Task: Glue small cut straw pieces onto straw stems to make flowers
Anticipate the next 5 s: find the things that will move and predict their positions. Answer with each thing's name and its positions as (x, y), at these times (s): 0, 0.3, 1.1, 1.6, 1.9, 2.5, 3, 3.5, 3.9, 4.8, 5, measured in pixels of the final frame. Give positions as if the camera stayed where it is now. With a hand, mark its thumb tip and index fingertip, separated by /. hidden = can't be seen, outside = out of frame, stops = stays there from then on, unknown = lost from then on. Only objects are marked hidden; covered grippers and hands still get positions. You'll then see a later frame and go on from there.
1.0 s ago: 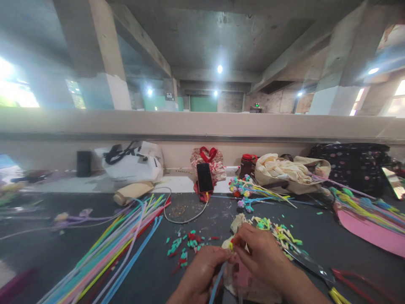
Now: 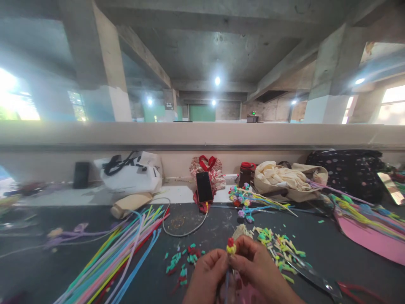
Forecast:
yellow and red flower on blue stem: (230, 258) (230, 259) (223, 256) (224, 256) (221, 253) (224, 249) stops
left hand: (231, 255)/(231, 269) (233, 255)/(233, 267) (224, 250)/(225, 269) (227, 256)/(223, 261) (224, 252)/(220, 260) (226, 251)/(225, 264) (222, 248)/(223, 261) (225, 251)/(225, 266) (224, 253)/(225, 270) (226, 256)/(226, 270) (227, 258)/(227, 271)
right hand: (230, 258)/(235, 259) (230, 262)/(234, 256) (227, 264)/(228, 262) (226, 278)/(230, 279) (224, 276)/(225, 275) (225, 270)/(232, 275) (226, 267)/(231, 274) (223, 274)/(223, 282) (222, 276)/(220, 287) (220, 281)/(215, 291) (219, 282)/(212, 290)

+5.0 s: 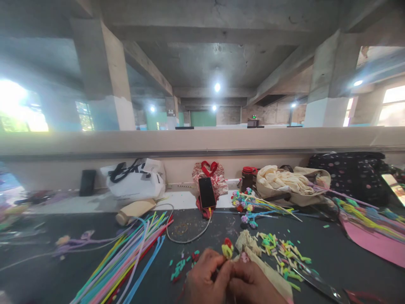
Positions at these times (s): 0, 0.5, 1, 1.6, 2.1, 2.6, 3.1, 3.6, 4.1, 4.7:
yellow and red flower on blue stem: (228, 254) (228, 252) (229, 259) (234, 263) (221, 255) (227, 255) (224, 257) (228, 260) (226, 261) (227, 254)
left hand: (232, 263)/(231, 277) (231, 256)/(233, 276) (233, 263)/(229, 283) (232, 269)/(236, 284) (228, 258)/(224, 264) (229, 257)/(229, 270) (226, 259)/(222, 273) (225, 254)/(232, 261) (226, 256)/(223, 263) (229, 255)/(231, 261)
right hand: (224, 287)/(217, 296) (232, 276)/(227, 291) (238, 258)/(238, 263) (240, 258)/(240, 265) (228, 272)/(231, 284) (227, 278)/(234, 287) (230, 289)/(233, 291) (233, 276)/(237, 293) (228, 277)/(232, 293) (233, 263)/(233, 281)

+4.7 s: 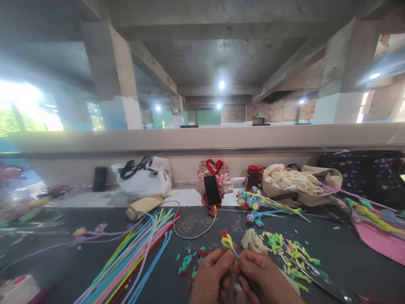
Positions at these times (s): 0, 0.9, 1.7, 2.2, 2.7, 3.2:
yellow and red flower on blue stem: (233, 251) (231, 249) (227, 248) (215, 256) (219, 261) (223, 263)
yellow-handled scissors: (342, 296) (342, 296) (342, 296) (342, 296) outside outside
left hand: (235, 252)/(237, 257) (235, 255)/(233, 264) (229, 251)/(226, 258) (214, 243)/(218, 243) (220, 252)/(225, 248) (225, 250)/(228, 250)
right hand: (239, 260)/(239, 277) (236, 268)/(237, 288) (233, 271)/(236, 291) (361, 279)/(351, 281) outside/(374, 302) outside/(383, 291)

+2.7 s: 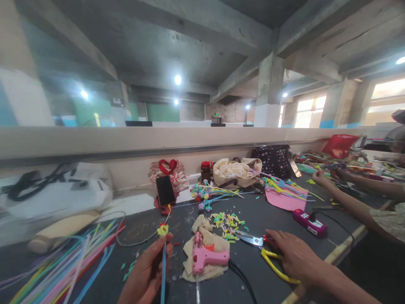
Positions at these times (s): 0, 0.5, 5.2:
yellow and red flower on blue stem: (164, 251) (168, 251) (170, 268)
yellow-handled scissors: (265, 248) (271, 247) (256, 246)
left hand: (165, 243)/(169, 238) (170, 240)/(173, 239) (168, 279)/(160, 299)
right hand: (284, 256)/(265, 235) (288, 257)/(267, 226) unknown

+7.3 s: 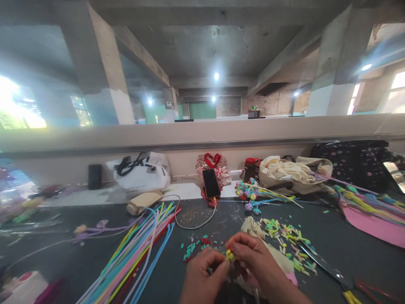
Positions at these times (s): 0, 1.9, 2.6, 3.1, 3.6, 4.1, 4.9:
yellow and red flower on blue stem: (229, 258) (222, 253) (220, 259) (219, 259) (222, 252) (222, 253) (226, 262)
left hand: (230, 262)/(229, 276) (219, 247)/(222, 251) (220, 249)/(224, 255) (219, 250)/(218, 260) (223, 257)/(228, 255) (219, 250)/(223, 256) (230, 257)/(230, 265)
right hand: (232, 246)/(230, 252) (217, 258)/(218, 268) (220, 264)/(218, 278) (219, 266)/(218, 280) (223, 255)/(224, 271) (225, 257)/(225, 275) (226, 252)/(231, 258)

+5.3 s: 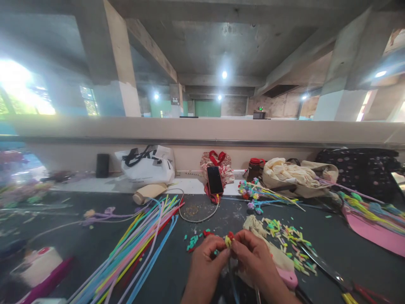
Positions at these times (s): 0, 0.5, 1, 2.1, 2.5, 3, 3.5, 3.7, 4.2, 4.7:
yellow and red flower on blue stem: (229, 254) (230, 256) (229, 256) (225, 250) (229, 254) (231, 261) (231, 262) (232, 262) (230, 258) (233, 261)
left hand: (231, 248)/(234, 257) (232, 249)/(237, 255) (231, 250)/(235, 258) (227, 243)/(227, 253) (230, 247)/(233, 259) (233, 255)/(232, 268) (236, 254)/(234, 268) (236, 255)/(235, 269) (230, 247)/(235, 261) (235, 255)/(239, 269)
right hand: (231, 242)/(235, 252) (233, 241)/(236, 250) (233, 238)/(235, 253) (241, 233)/(232, 238) (238, 246)/(231, 239) (239, 253)/(232, 247) (240, 251)/(233, 250) (240, 250)/(232, 251) (244, 238)/(237, 226) (233, 252)/(229, 254)

